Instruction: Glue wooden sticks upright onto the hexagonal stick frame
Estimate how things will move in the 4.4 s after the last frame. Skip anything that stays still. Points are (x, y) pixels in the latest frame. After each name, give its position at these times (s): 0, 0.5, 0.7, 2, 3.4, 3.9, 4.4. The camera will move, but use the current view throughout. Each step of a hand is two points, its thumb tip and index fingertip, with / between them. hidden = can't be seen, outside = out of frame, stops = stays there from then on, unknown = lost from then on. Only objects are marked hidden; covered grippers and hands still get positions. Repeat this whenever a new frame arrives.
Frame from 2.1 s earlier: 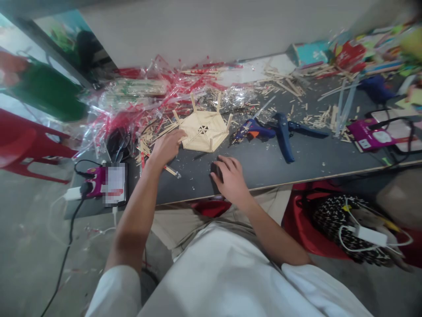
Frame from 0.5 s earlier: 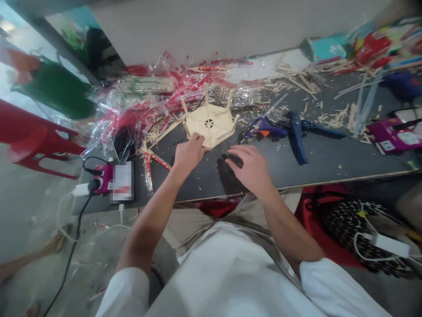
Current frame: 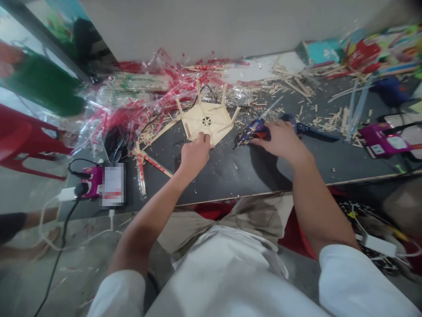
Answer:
blue hot glue gun: (255, 129) (254, 124) (255, 122) (247, 124) (241, 128) stops
left hand: (212, 145)/(205, 141) (207, 148)/(201, 148) (202, 147)/(202, 148) (205, 144)/(201, 140) stops
right hand: (253, 141)/(261, 127) (249, 139)/(262, 127) (245, 138)/(256, 133) (245, 137)/(250, 131) (244, 139)/(245, 131) (242, 138)/(248, 133) (241, 140)/(246, 134)

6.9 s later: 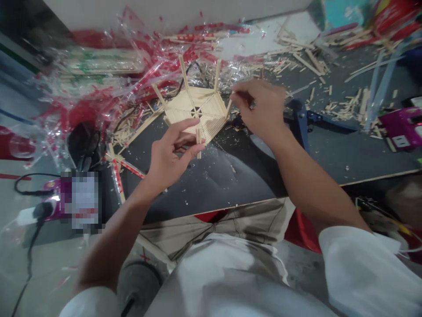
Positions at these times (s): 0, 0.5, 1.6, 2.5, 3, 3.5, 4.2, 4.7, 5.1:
short wooden stick: (199, 144) (214, 95) (203, 128) (206, 131) stops
left hand: (205, 147)/(198, 121) (221, 107)/(225, 92) (209, 129)/(203, 123) (210, 132)/(203, 125) (211, 132)/(204, 127) (209, 127)/(205, 126) (201, 124)/(203, 126) stops
right hand: (231, 98)/(229, 94) (229, 101)/(224, 97) (237, 109)/(231, 101) (217, 130)/(211, 122) (215, 132)/(210, 126) (211, 133)/(208, 128) (207, 134)/(207, 127) stops

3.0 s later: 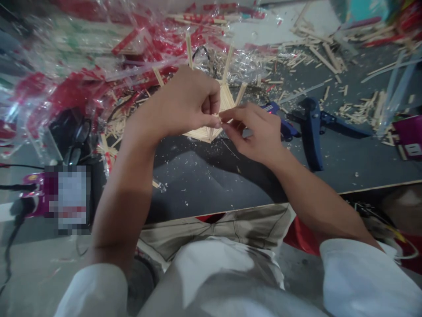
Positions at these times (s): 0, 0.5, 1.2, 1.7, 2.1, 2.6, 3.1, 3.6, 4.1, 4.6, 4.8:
left hand: (218, 127)/(212, 121) (217, 121)/(212, 120) (209, 118)/(211, 119) (212, 118)/(211, 121) (209, 118)/(209, 118) (210, 121)/(210, 121) (215, 120)/(210, 119) (209, 114)/(207, 117) (212, 115)/(213, 122) (209, 114)/(208, 113) (206, 116)/(205, 113)
right hand: (224, 127)/(217, 120) (218, 129)/(215, 123) (213, 130)/(213, 122) (213, 131)/(213, 122) (213, 131)/(213, 123) (216, 128)/(215, 126) (214, 130)/(214, 125) (217, 130)/(211, 116) (217, 130)/(209, 118) (220, 130)/(212, 116) (225, 125)/(217, 113)

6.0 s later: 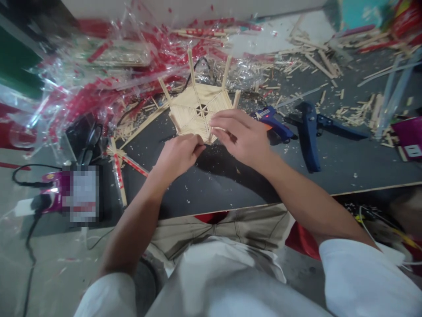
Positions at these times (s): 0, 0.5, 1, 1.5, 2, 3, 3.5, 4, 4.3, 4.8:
left hand: (202, 148)/(200, 148) (205, 146)/(205, 139) (206, 146)/(206, 141) (206, 146)/(207, 141) (205, 146)/(207, 140) (201, 145)/(204, 128) (205, 148)/(209, 139) (205, 147)/(209, 139) (204, 147)/(209, 138) (204, 147)/(206, 135)

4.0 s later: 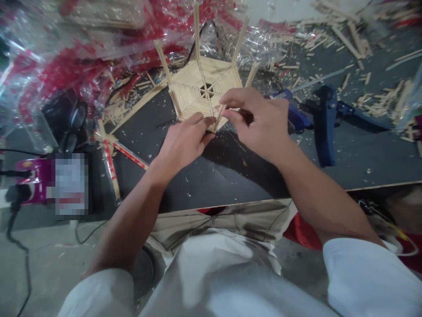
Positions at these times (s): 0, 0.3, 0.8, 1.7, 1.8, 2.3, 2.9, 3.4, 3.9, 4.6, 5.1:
left hand: (209, 135)/(213, 126) (208, 134)/(213, 124) (207, 134)/(210, 121) (206, 135)/(209, 122) (206, 135)/(208, 124) (210, 141)/(208, 132) (224, 157)/(218, 156) (202, 127)/(197, 129) (193, 127)/(200, 128) (220, 150)/(211, 154) (216, 151)/(209, 156)
right hand: (225, 112)/(216, 104) (224, 111)/(216, 104) (222, 111)/(215, 104) (221, 113)/(214, 104) (221, 112)/(214, 104) (220, 112)/(213, 105) (221, 114)/(213, 106) (224, 113)/(216, 105) (247, 95)/(238, 89) (269, 82)/(250, 71) (272, 81)/(256, 64)

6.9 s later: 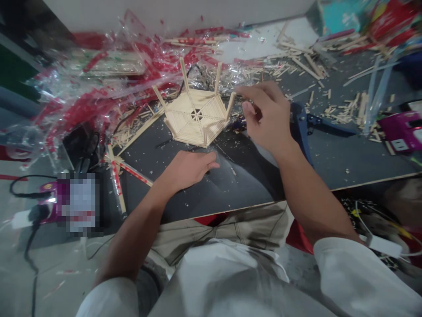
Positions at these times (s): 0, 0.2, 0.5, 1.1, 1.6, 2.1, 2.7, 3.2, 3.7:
blue hot glue gun: (239, 124) (239, 124) (239, 124) (239, 124) (239, 124) (239, 124) (259, 121) (272, 116) (286, 102)
left hand: (214, 165)/(204, 169) (209, 164)/(204, 167) (199, 165)/(209, 168) (211, 172)/(210, 177) (182, 165)/(198, 166) (193, 155)/(187, 147) (204, 145)/(182, 137) (196, 144)/(175, 132) (189, 152)/(174, 135)
right hand: (245, 104)/(233, 91) (244, 106)/(229, 96) (247, 105)/(234, 91) (245, 108)/(233, 95) (254, 98)/(244, 91) (256, 95)/(247, 94) (255, 136)/(265, 109) (277, 128)/(276, 114) (287, 113)/(294, 98)

